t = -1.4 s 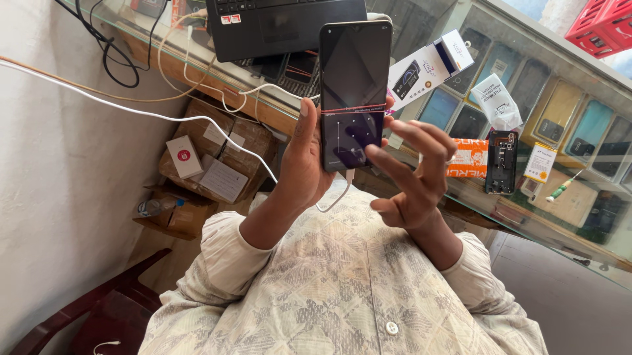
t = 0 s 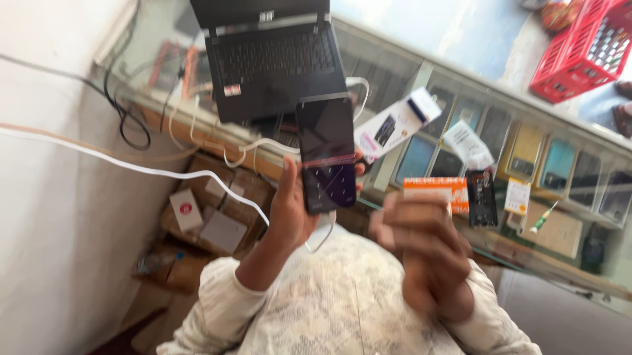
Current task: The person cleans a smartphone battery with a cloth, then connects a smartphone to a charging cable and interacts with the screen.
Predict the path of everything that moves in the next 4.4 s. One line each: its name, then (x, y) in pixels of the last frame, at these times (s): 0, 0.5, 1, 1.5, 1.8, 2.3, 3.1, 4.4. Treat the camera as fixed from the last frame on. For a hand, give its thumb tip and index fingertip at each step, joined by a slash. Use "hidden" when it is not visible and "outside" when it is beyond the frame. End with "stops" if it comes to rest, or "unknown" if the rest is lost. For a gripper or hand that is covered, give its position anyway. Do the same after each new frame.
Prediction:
left hand: (283, 156)/(345, 149) (277, 158)/(339, 151) (280, 157)/(340, 148) (281, 157)/(346, 149) (284, 157)/(348, 148) (290, 157)/(330, 143) (306, 175)/(311, 148) (337, 213)/(317, 165)

